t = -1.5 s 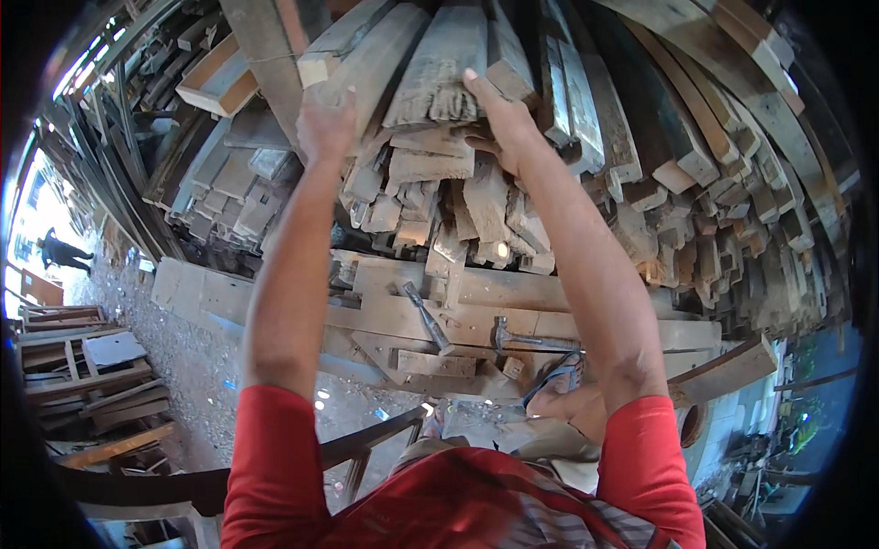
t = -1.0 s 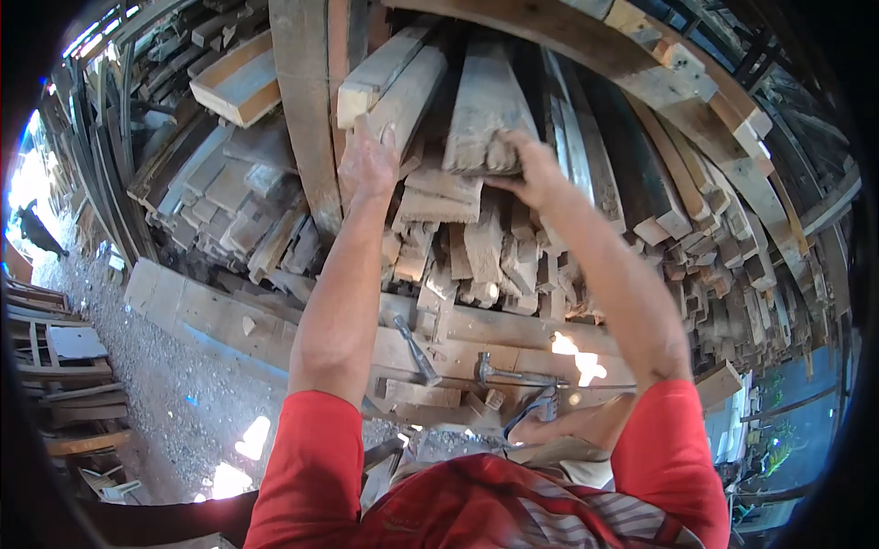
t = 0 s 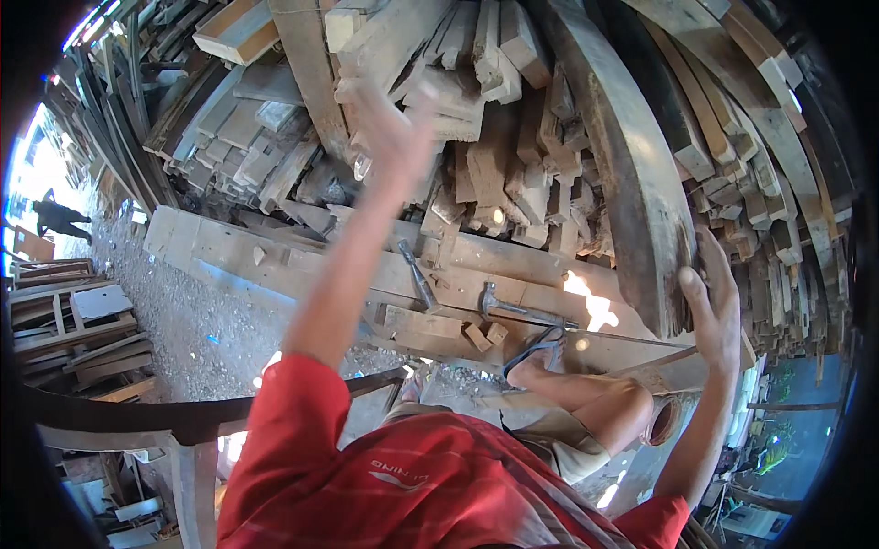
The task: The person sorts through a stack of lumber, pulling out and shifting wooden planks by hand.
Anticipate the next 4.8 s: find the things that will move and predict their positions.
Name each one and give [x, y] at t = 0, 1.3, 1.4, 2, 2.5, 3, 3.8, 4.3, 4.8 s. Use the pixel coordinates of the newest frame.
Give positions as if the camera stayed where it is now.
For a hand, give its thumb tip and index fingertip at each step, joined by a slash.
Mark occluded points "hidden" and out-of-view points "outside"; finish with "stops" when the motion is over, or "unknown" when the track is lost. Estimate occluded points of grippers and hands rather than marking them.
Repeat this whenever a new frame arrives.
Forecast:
wide weathered plank with ragged end: [625, 158] [605, 127] [607, 126] [609, 125] [610, 125] [612, 127] [608, 131] [620, 149] [610, 155]
left hand: [429, 91]/[383, 69] [615, 208]/[660, 213] [612, 210]/[667, 212] [618, 210]/[657, 210] [620, 214]/[666, 214] [620, 211]/[664, 215] [615, 247]/[622, 214] [600, 202]/[651, 220] [572, 197]/[624, 223]
right hand: [693, 266]/[710, 229] [663, 234]/[682, 205] [667, 234]/[686, 206] [668, 234]/[684, 205] [667, 238]/[688, 210] [670, 236]/[687, 208] [641, 242]/[666, 203] [642, 257]/[673, 220] [609, 251]/[651, 225]

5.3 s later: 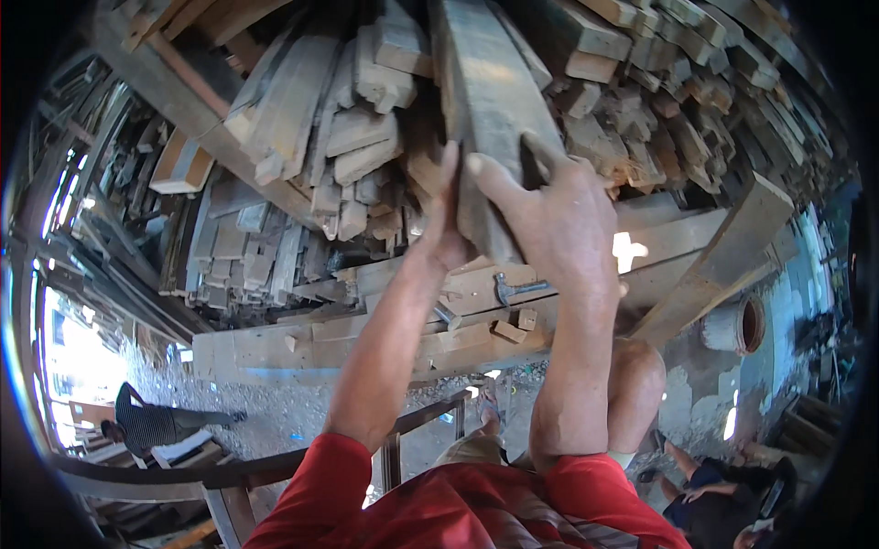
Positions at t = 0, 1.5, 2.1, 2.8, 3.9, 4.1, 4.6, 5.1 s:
wide weathered plank with ragged end: [492, 96] [468, 15] [470, 12] [469, 23] [466, 20] [466, 25] [481, 23] [451, 15]
pale tan grooved plank: [293, 103] [291, 101] [290, 103] [287, 98] [294, 104] [290, 106] [328, 124] [312, 174]
left hand: [446, 138]/[513, 150] [248, 126]/[215, 116] [265, 117]/[255, 112] [263, 121]/[259, 118] [263, 131]/[237, 140] [285, 151]/[271, 159] [330, 213]/[302, 189] [339, 326]/[281, 288]
right hand: [493, 163]/[542, 153] [480, 26]/[492, 29] [480, 27]/[498, 26] [390, 56]/[408, 43] [485, 55]/[483, 23] [488, 52]/[481, 25] [488, 52]/[479, 26] [386, 179]/[382, 140]

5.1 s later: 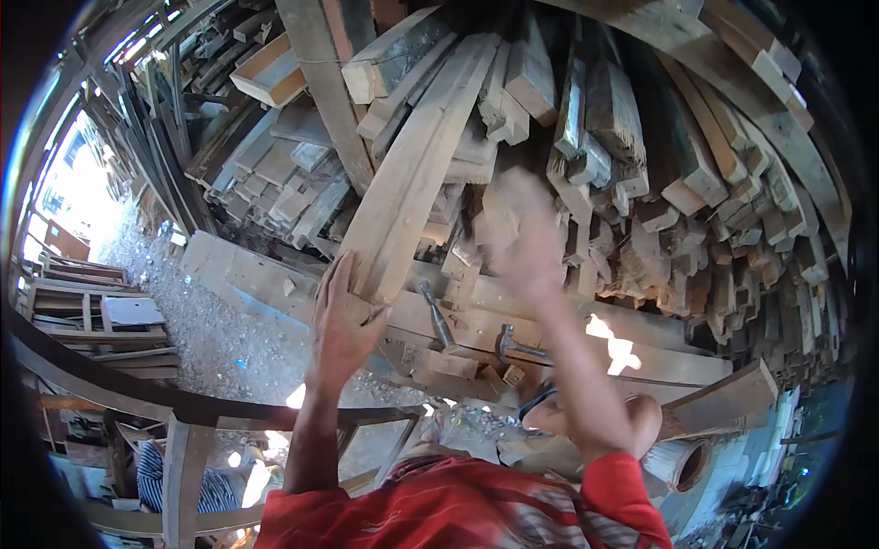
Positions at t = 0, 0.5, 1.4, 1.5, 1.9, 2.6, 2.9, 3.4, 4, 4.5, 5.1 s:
pale tan grooved plank: [419, 165] [437, 156] [665, 152] [668, 155] [655, 154] [643, 155] [662, 157] [650, 126] [652, 100] stops
grey notched timber: [501, 99] [501, 99] [501, 99] [501, 99] [501, 99] [501, 99] [501, 99] [501, 99] [501, 99] [491, 85] [473, 71]
left hand: [374, 312]/[342, 255] [389, 274]/[369, 228] [711, 269]/[739, 239] [707, 278]/[732, 256] [686, 275]/[709, 261] [624, 243]/[645, 243] [654, 283]/[670, 277] [441, 98]/[427, 54] [477, 105]/[439, 69] [496, 123]/[485, 80] [558, 109]/[525, 91]
right hand: [492, 216]/[507, 181] [419, 272]/[402, 248] [776, 248]/[777, 222] [747, 210]/[751, 199] [728, 210]/[715, 218] [691, 229]/[670, 229] [671, 287]/[686, 254] [686, 190]/[686, 168] [635, 111]/[633, 121] stops

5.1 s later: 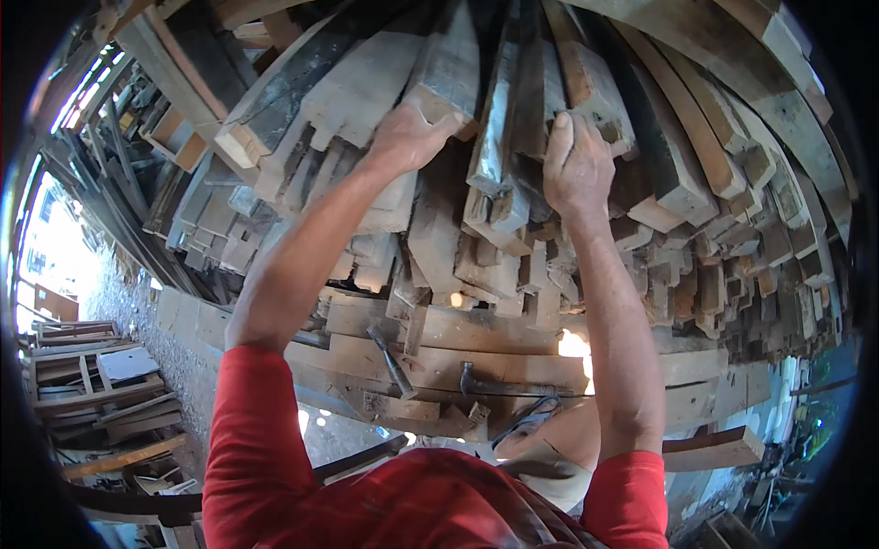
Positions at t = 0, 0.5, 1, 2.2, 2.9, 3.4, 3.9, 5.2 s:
thick grey-brown rectangular beam: [445, 71] [444, 69] [439, 91] [422, 199] [392, 214] [253, 219] [218, 242] [270, 346]
left hand: [460, 123]/[421, 103] [461, 93]/[427, 110] [447, 111]/[415, 129] [417, 288]/[408, 271] [396, 286]/[369, 273] [174, 298]/[185, 266] [198, 287]/[184, 262] [279, 408]/[235, 363]
right hand: [561, 120]/[560, 127] [556, 113]/[557, 123] [552, 114]/[552, 121] [469, 276]/[466, 278] [431, 249]/[424, 253] [227, 300]/[245, 276] [269, 270]/[274, 250] [347, 355]/[318, 338]

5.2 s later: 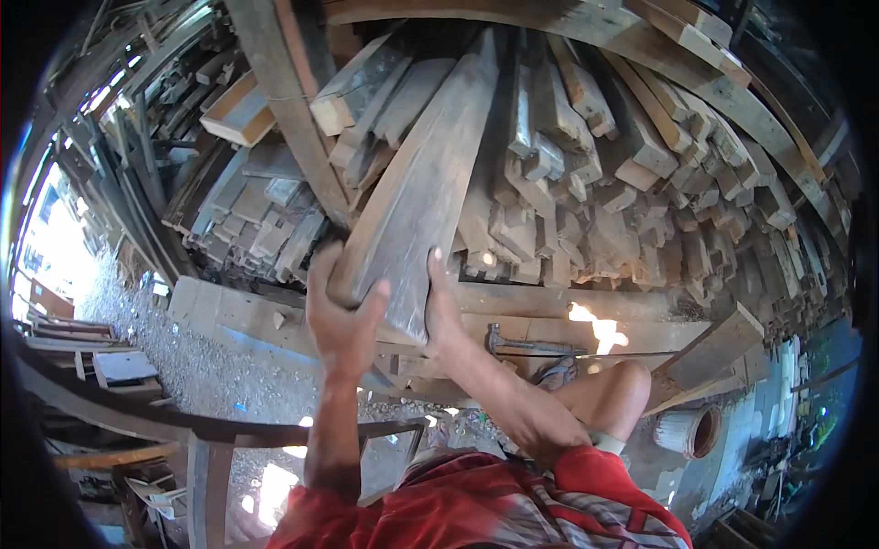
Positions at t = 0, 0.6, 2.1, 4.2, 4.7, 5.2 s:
thick grey-brown rectangular beam: [419, 192] [326, 155] [442, 171] [607, 124] [649, 184] [672, 194]
left hand: [381, 286]/[340, 252] [294, 221]/[275, 165] [366, 225]/[384, 196] [702, 231]/[667, 199] [674, 217]/[661, 167] [702, 223]/[687, 168]
right hand: [435, 251]/[397, 257] [343, 197]/[292, 187] [452, 233]/[451, 222] unknown

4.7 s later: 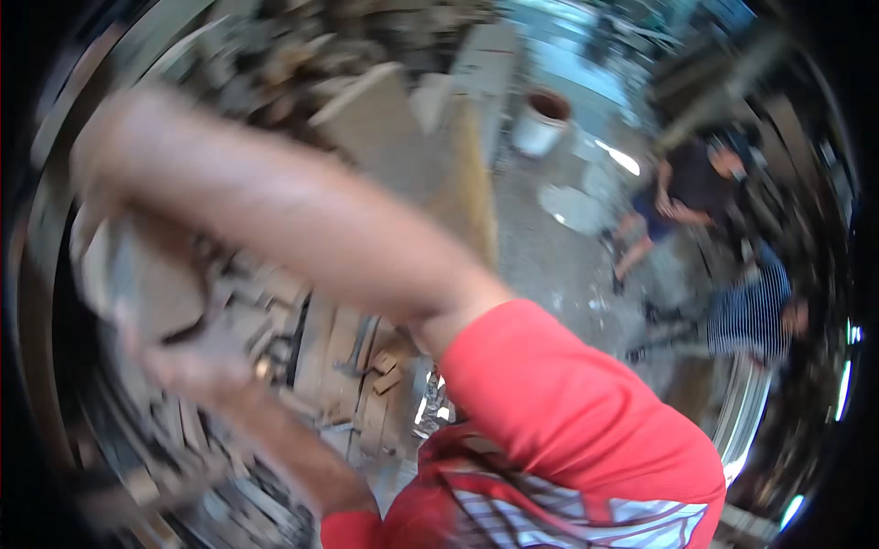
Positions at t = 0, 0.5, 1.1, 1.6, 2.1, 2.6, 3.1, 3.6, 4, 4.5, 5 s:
thick grey-brown rectangular beam: [148, 274] [152, 254] [152, 243] [167, 232] [160, 197] [127, 240] [169, 181] [148, 252] [173, 313] [129, 303] [117, 241]
left hand: [147, 313]/[127, 261] [127, 321]/[121, 232] [192, 263]/[111, 256] [185, 232]/[115, 226] [225, 174]/[141, 174] [161, 234]/[98, 235] [186, 203]/[128, 196] [265, 257]/[210, 237] [248, 353]/[172, 343] [205, 339]/[157, 320] [155, 289]/[137, 280]
right hand: [91, 252]/[99, 182] [104, 196]/[119, 129] [100, 165]/[124, 112] [253, 191]/[296, 110] [395, 224]/[441, 158] [297, 217]/[342, 153] [274, 147]/[331, 98] [163, 202]/[240, 156] [190, 272]/[183, 263] [172, 316]/[182, 266] [136, 311]/[146, 286]

